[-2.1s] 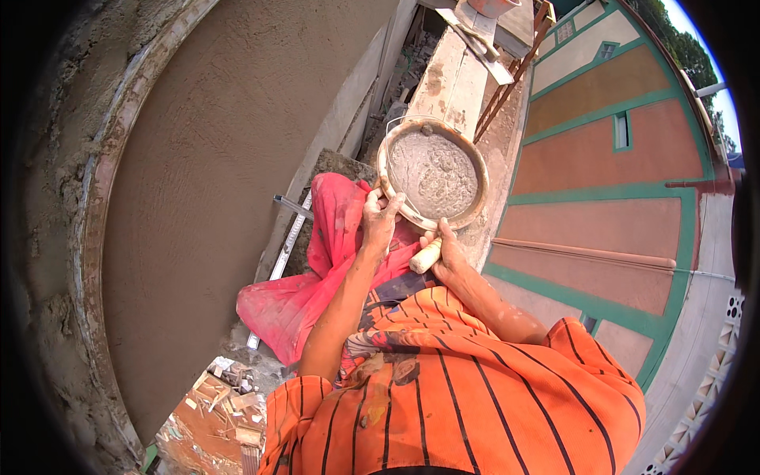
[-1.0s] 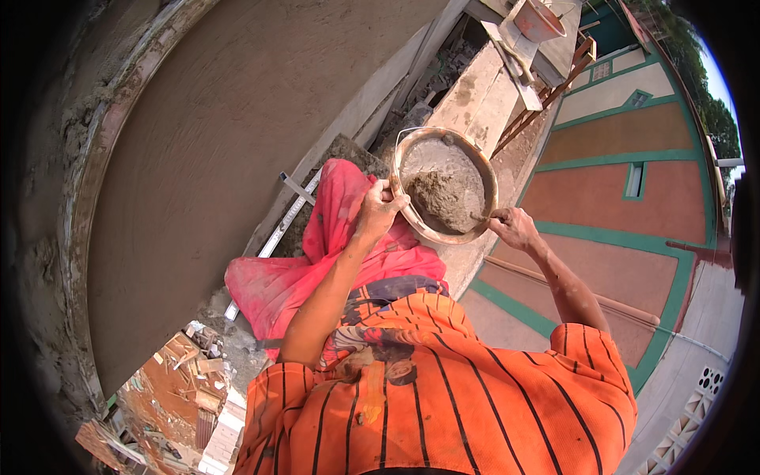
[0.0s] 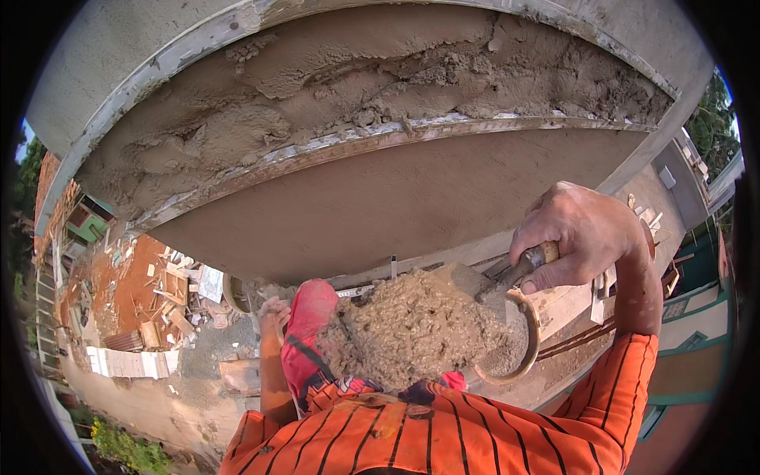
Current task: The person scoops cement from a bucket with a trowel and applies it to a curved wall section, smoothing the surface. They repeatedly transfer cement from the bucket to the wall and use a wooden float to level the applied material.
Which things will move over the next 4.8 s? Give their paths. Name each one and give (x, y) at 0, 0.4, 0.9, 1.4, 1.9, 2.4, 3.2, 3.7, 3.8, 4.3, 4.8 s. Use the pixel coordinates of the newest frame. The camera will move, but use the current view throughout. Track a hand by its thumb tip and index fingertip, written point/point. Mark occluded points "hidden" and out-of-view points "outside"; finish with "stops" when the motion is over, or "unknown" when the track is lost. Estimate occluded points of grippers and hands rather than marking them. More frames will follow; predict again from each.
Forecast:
steel trowel with wooden handle: (457, 303) (475, 102) (553, 302) (503, 363) (526, 301) (371, 334) (363, 165) (419, 95) (433, 88) (517, 80) (471, 323)
left hand: (275, 306)/(276, 299) (252, 342)/(253, 333) (242, 312)/(248, 307) (302, 293)/(317, 286) (316, 289)/(324, 285) (280, 316)/(288, 306) (278, 290)/(285, 279) (287, 303)/(293, 295) (289, 301)/(295, 293) (298, 299)/(304, 291) (297, 299)/(304, 291)
right hand: (530, 294)/(523, 261) (511, 103)/(523, 123) (583, 314)/(589, 313) (515, 382)/(517, 385) (544, 327)/(554, 323) (443, 288)/(422, 255) (402, 156)/(415, 139) (463, 93)/(475, 85) (479, 87)/(488, 77) (556, 90)/(562, 74) (545, 254)/(527, 208)

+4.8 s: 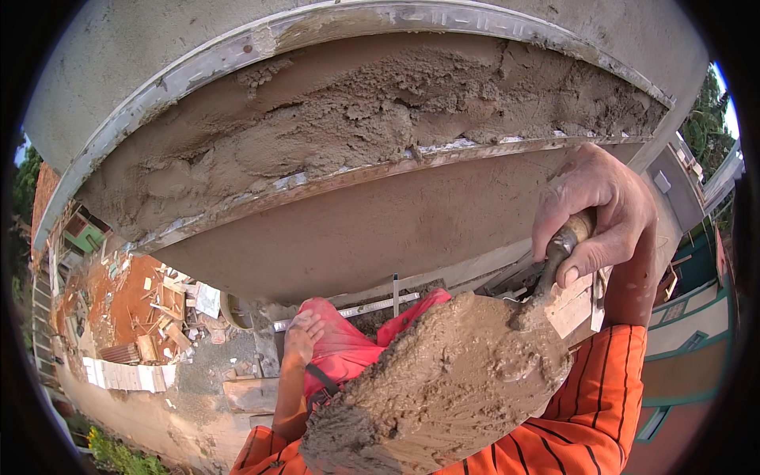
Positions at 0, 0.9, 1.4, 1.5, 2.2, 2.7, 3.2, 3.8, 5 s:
steel trowel with wooden handle: (493, 350) (515, 369) (523, 368) (529, 367) (528, 297) (288, 361) (470, 174) (309, 133) (354, 399)
left hand: (303, 319)/(310, 311) (307, 306)/(316, 300) (320, 311)/(327, 305) (323, 313)/(329, 306) (329, 312)/(337, 304) (286, 341)/(292, 329) (274, 330)/(281, 323) (303, 320)/(308, 312) (310, 315)/(317, 307)
right hand: (561, 286)/(543, 242) (520, 379)/(527, 381) (531, 392)/(535, 391) (537, 389)/(543, 392) (546, 326)/(555, 319) (322, 312)/(324, 276) (514, 206)/(536, 179) (355, 128)/(373, 107) (428, 355)/(415, 306)

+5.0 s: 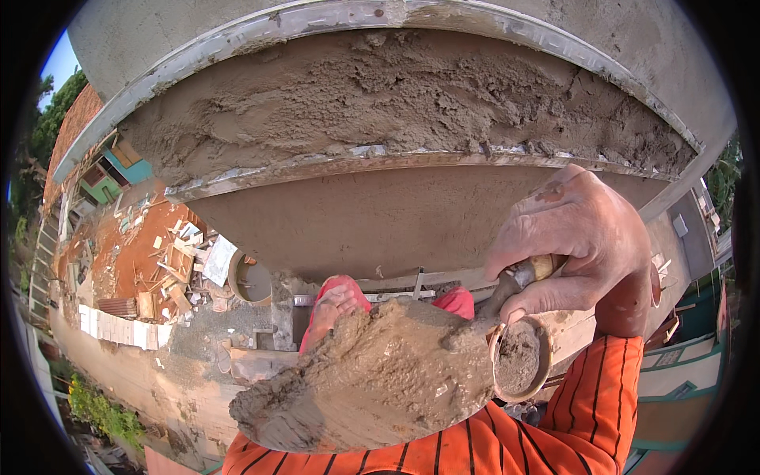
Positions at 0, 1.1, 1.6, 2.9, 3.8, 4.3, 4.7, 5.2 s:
steel trowel with wooden handle: (433, 356) (524, 374) (548, 341) (345, 187) (559, 167) (581, 147) (606, 158) (506, 124)
left hand: (337, 293)/(344, 286) (337, 300)/(341, 294) (335, 305)/(338, 298) (336, 277)/(338, 268) (362, 297)/(366, 289) (361, 298)/(364, 291) (365, 298)/(368, 291) (344, 300)/(347, 292)
right hand: (508, 313)/(504, 268) (523, 391)/(525, 392) (548, 372)/(554, 369) (389, 194)/(406, 188) (591, 179)/(594, 169) (615, 162)/(617, 153) (643, 181)/(650, 167) (562, 157)/(559, 165)

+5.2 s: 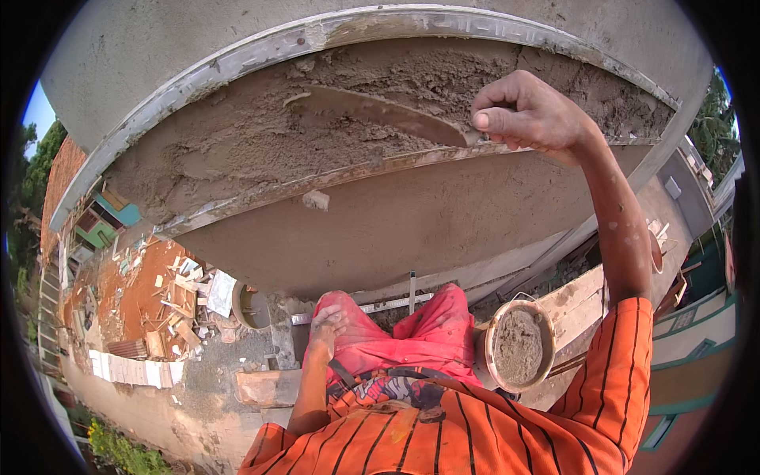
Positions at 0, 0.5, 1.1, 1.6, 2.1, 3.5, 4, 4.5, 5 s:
orange bucket of wet cement: (518, 346) (518, 346) (518, 346) (512, 350) (526, 345) (593, 297) stops
steel trowel with wooden handle: (427, 125) (558, 308) (515, 368) (607, 313) stops
left hand: (334, 319)/(336, 311) (335, 306)/(337, 300) (438, 337)/(441, 330) (477, 348)/(482, 336) (500, 341)/(502, 333) (374, 280)/(371, 274) (344, 325)/(346, 318) (337, 363)/(340, 362) (344, 359)/(345, 357)
right hand: (489, 142)/(496, 151) (550, 326)/(550, 338) (533, 379)/(538, 377) (490, 395)/(486, 384) (505, 383)/(493, 372) (590, 311)/(585, 313) (514, 366)/(523, 362) (448, 450)/(458, 452) (557, 356)/(566, 351)

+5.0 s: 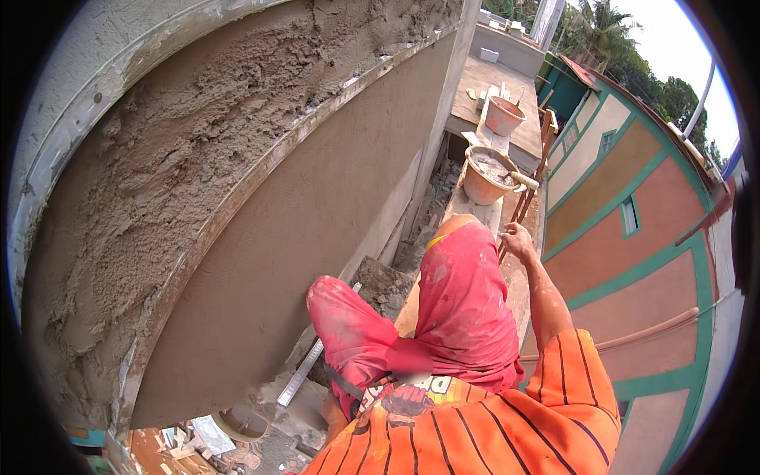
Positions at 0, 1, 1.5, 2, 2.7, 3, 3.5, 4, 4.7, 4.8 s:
orange bucket of wet cement: (489, 177) (489, 177) (489, 177) (489, 175) (487, 175) (487, 176) (492, 160) (489, 143) (491, 133) (491, 133)
steel trowel with wooden handle: (513, 176) (513, 176) (513, 176) (513, 176) (513, 176) (513, 176) (513, 176) (513, 176) (510, 111) (502, 113)
long wooden float: (474, 140) (474, 140) (474, 140) (474, 140) (490, 142) (492, 133) (477, 119) stops
left hand: (344, 390)/(343, 388) (351, 366)/(344, 367) (348, 313)/(335, 314) (470, 167)/(458, 175) (467, 169)/(460, 173) (465, 172)/(458, 174) (467, 156)/(463, 160) (468, 129)/(468, 134) stops
right hand: (502, 236)/(505, 228) (494, 119)/(492, 116) (523, 171)/(522, 168) (531, 164)/(530, 162) (497, 156)/(501, 155) (501, 156)/(503, 159) (514, 160)/(512, 178) (506, 138)/(510, 145) (520, 126)/(520, 127) (508, 128)/(508, 128)

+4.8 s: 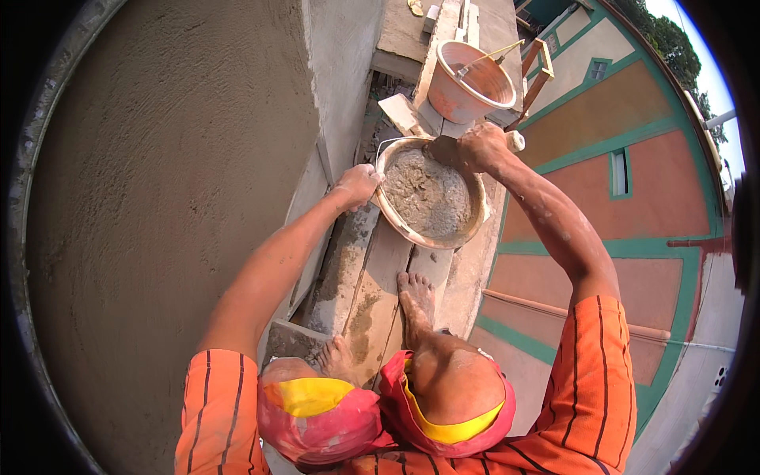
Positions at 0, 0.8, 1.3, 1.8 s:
steel trowel with wooden handle: (463, 148) (441, 212) (441, 212) (435, 205)
long wooden float: (406, 119) (414, 134) (477, 87) (462, 105)
left hand: (383, 176)/(375, 183) (384, 179)/(377, 186) (431, 94)/(436, 100) (399, 61)/(432, 59)
right hand: (473, 164)/(474, 160) (442, 160)/(445, 160) (490, 109)/(489, 88) (455, 241)/(448, 230)

